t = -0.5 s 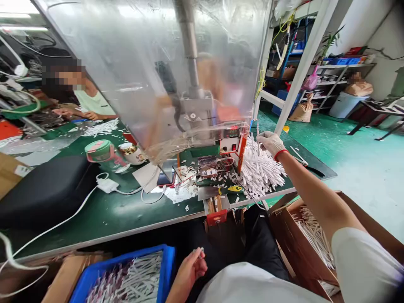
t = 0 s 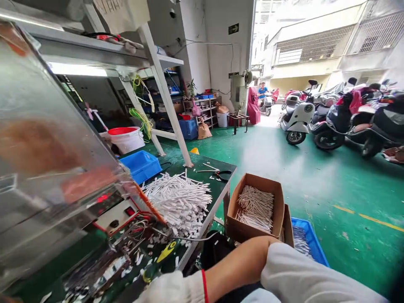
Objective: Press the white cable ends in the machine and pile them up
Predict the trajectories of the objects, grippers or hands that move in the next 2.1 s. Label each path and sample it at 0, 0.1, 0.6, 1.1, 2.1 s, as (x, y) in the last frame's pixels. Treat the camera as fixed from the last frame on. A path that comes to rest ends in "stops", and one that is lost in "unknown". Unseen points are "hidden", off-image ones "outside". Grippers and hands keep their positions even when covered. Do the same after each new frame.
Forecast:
yellow-handled snips: (166, 252) (166, 252) (151, 271) (146, 255) (131, 288)

